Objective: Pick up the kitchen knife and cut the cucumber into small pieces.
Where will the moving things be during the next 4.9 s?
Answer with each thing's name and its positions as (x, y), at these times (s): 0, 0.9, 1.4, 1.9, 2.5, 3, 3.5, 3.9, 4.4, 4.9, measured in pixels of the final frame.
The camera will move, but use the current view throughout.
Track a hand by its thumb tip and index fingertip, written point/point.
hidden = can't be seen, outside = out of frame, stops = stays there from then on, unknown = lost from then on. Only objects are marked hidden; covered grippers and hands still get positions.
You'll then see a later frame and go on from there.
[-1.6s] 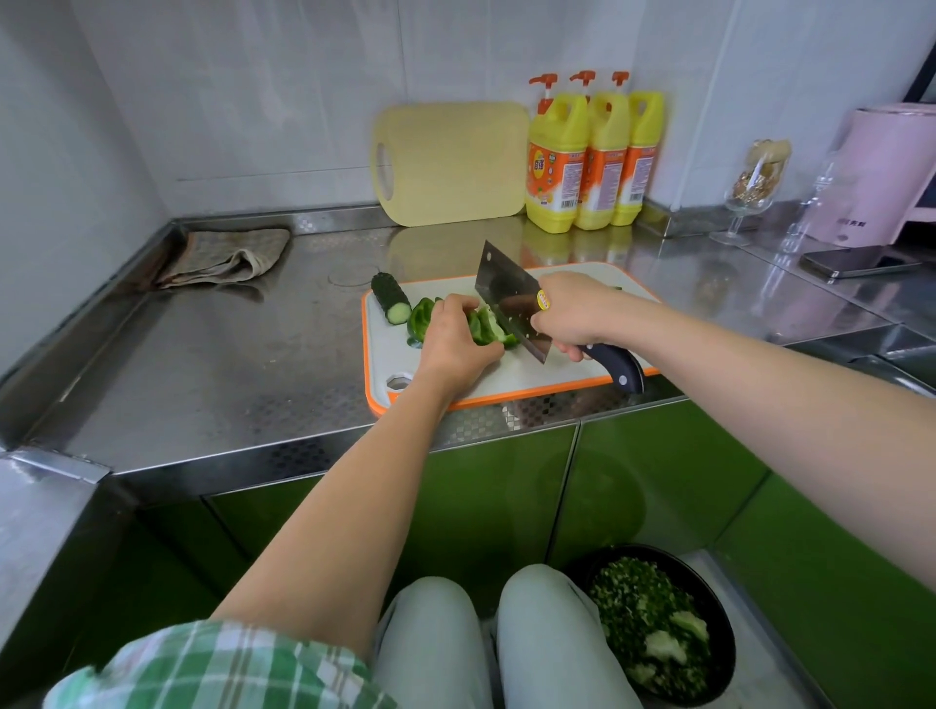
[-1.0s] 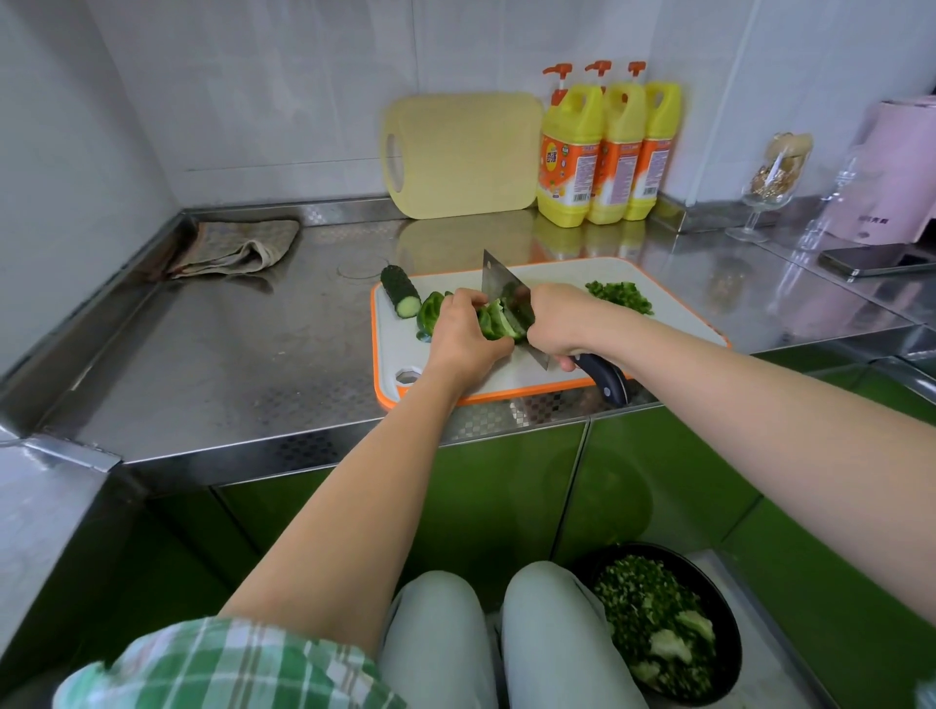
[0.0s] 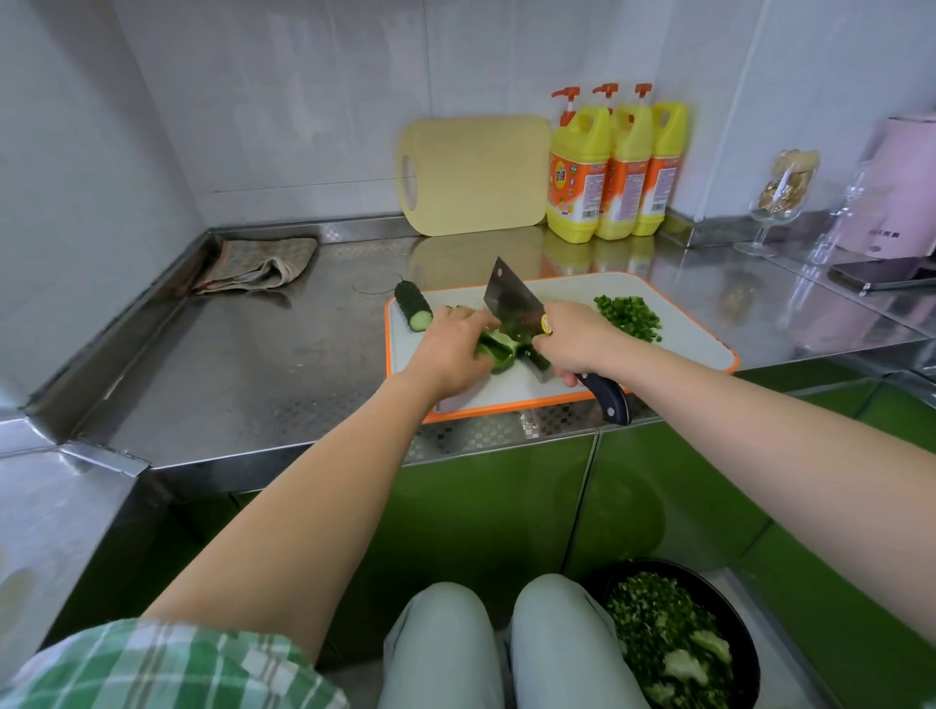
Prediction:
cleaver with black handle: (524, 314) (513, 319) (500, 329) (528, 271) (576, 293) (580, 299) (588, 294) (600, 289) (588, 292) (598, 302)
green bell pepper chunk: (494, 348) (477, 341) (472, 345) (460, 353) (509, 311) (511, 319) (488, 321) (471, 322) (450, 324) (450, 324)
left hand: (481, 354)/(494, 322) (493, 344)/(468, 332) (490, 356)/(464, 346) (466, 364)/(444, 332) (519, 317)/(497, 331) (519, 327)/(492, 334) (485, 346)/(502, 301) (517, 346)/(547, 326) (555, 338)/(536, 325) (550, 338)/(541, 325)
right hand: (543, 337)/(541, 338) (546, 345)/(541, 352) (538, 377)/(531, 374) (539, 291)/(541, 297) (584, 315)/(583, 337) (590, 321)/(592, 344) (598, 314)/(602, 338) (610, 309)/(614, 331) (603, 311)/(604, 333) (623, 331)/(620, 335)

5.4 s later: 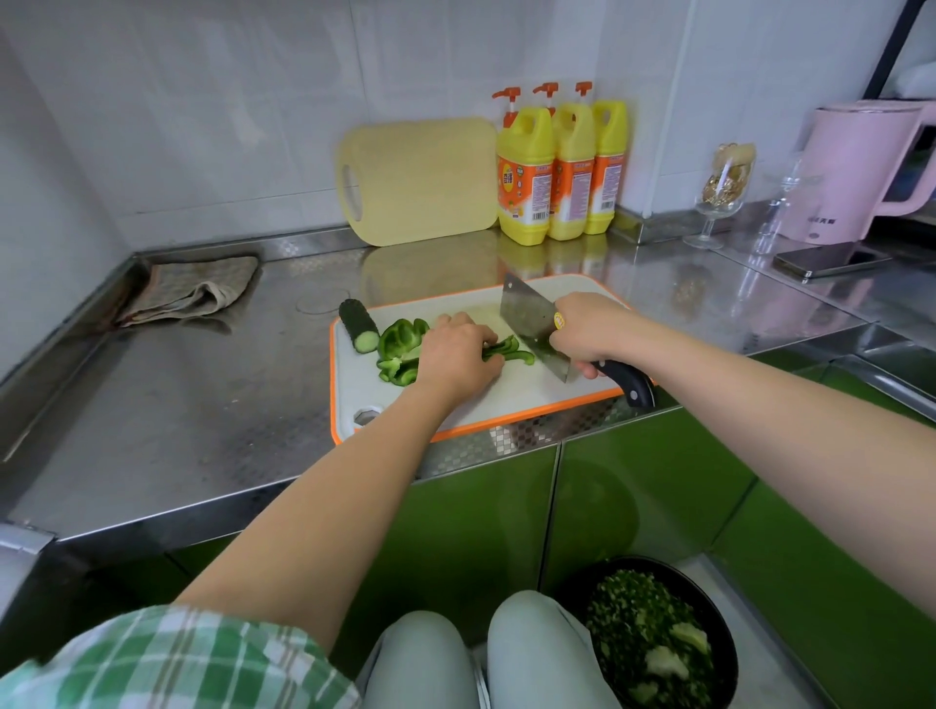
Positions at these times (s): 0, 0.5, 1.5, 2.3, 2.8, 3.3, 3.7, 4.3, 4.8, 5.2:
cleaver with black handle: (540, 325) (538, 322) (526, 319) (522, 310) (514, 323) (526, 316) (525, 319) (520, 315) (515, 323) (516, 323)
left hand: (501, 351)/(493, 333) (505, 352)/(494, 343) (498, 348)/(475, 354) (501, 352)/(493, 343) (502, 354)/(494, 343) (501, 354)/(494, 342) (500, 351)/(484, 338) stops
right hand: (580, 355)/(573, 361) (577, 342)/(572, 368) (556, 369)/(555, 367) (552, 317)/(542, 311) (555, 343)/(545, 340) (554, 325)/(555, 330) (565, 343)/(560, 355) (550, 350)/(546, 345) (554, 359)/(547, 357) (555, 356)/(553, 355)

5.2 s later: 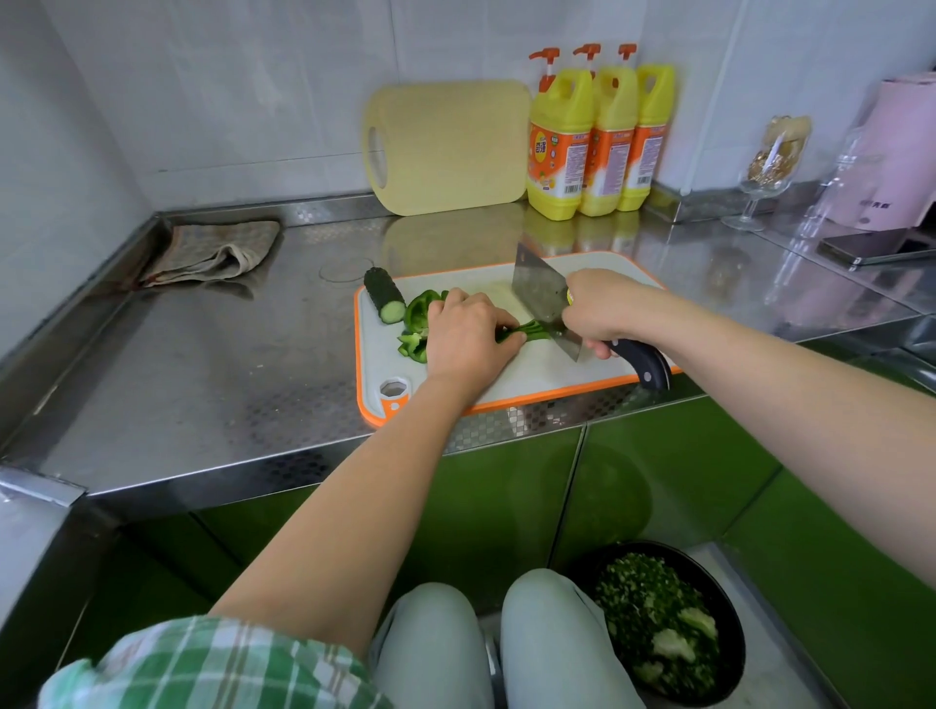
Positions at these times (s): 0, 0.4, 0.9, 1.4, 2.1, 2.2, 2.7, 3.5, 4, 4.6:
right hand: (590, 334)/(586, 334) (579, 332)/(573, 322) (582, 334)/(577, 328) (586, 326)/(583, 334) (585, 315)/(580, 316) (585, 319)/(580, 328) (583, 323)/(575, 317) (587, 333)/(583, 335) (582, 312)/(578, 319) (571, 333)/(569, 330)

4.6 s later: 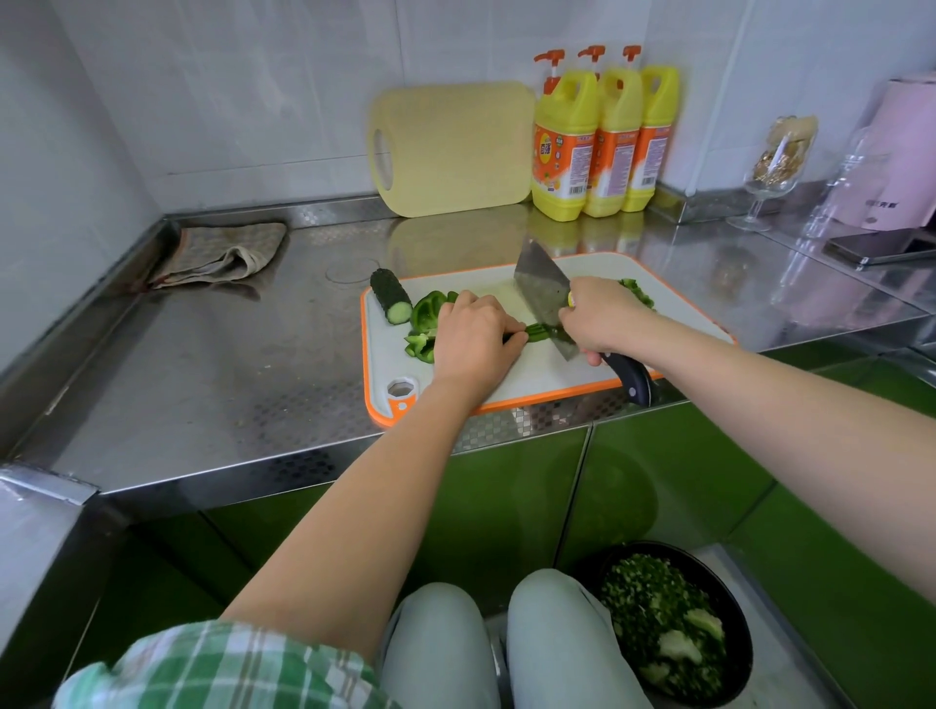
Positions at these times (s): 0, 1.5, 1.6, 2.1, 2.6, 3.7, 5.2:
left hand: (521, 325)/(522, 328) (518, 332)/(515, 332) (513, 336)/(509, 326) (508, 339)/(503, 347) (509, 338)/(503, 348) (509, 335)/(504, 349) (510, 333)/(503, 323)
right hand: (577, 334)/(575, 331) (569, 342)/(569, 337) (576, 329)/(573, 329) (574, 343)/(569, 349) (571, 337)/(569, 341) (573, 330)/(569, 336) (567, 356)/(565, 350)

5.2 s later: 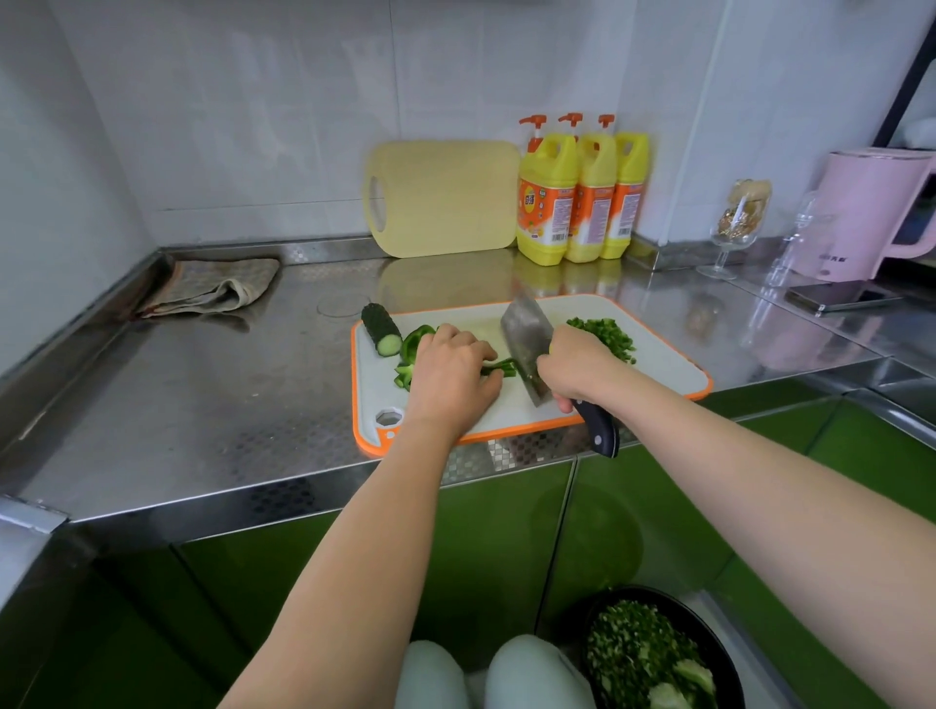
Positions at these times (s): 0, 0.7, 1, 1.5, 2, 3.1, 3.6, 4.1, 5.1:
cleaver with black handle: (529, 345) (528, 350) (522, 344) (524, 349) (526, 340) (511, 349) (518, 341) (507, 344) (515, 337)
left hand: (497, 365)/(490, 357) (498, 362)/(493, 361) (497, 362)/(496, 362) (496, 363)/(495, 359) (496, 366)/(485, 361) (485, 369)/(479, 373) (490, 367)/(487, 364) (488, 369)/(484, 364) (472, 376)/(466, 373)
right hand: (552, 388)/(550, 382) (567, 392)/(566, 392) (549, 383)/(545, 381) (557, 380)/(552, 393) (551, 375)/(548, 373) (534, 375)/(531, 389) (545, 364)/(545, 372) (530, 368)/(532, 380) (533, 354)/(541, 364)

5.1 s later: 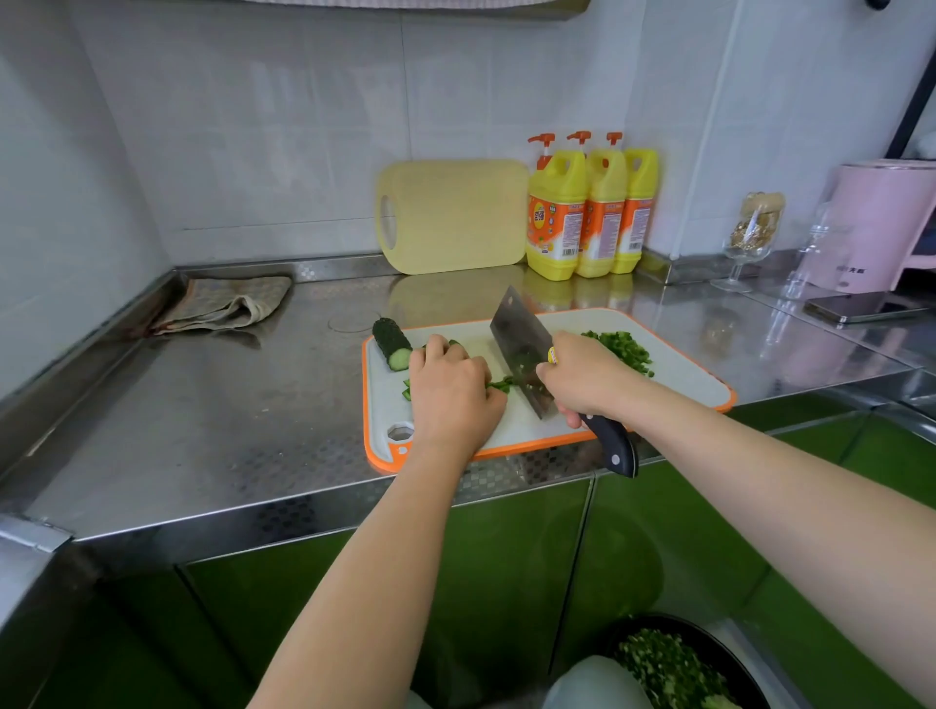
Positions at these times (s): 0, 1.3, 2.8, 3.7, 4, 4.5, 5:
left hand: (486, 390)/(479, 387) (485, 381)/(488, 387) (482, 388)/(491, 392) (482, 384)/(484, 393) (483, 381)/(486, 390) (483, 382)/(487, 390) (492, 371)/(490, 380)
right hand: (549, 367)/(557, 377) (543, 373)/(544, 381) (554, 383)/(551, 404) (548, 402)/(549, 404) (552, 375)/(550, 385) (564, 395)/(558, 417) (557, 371)/(557, 377)

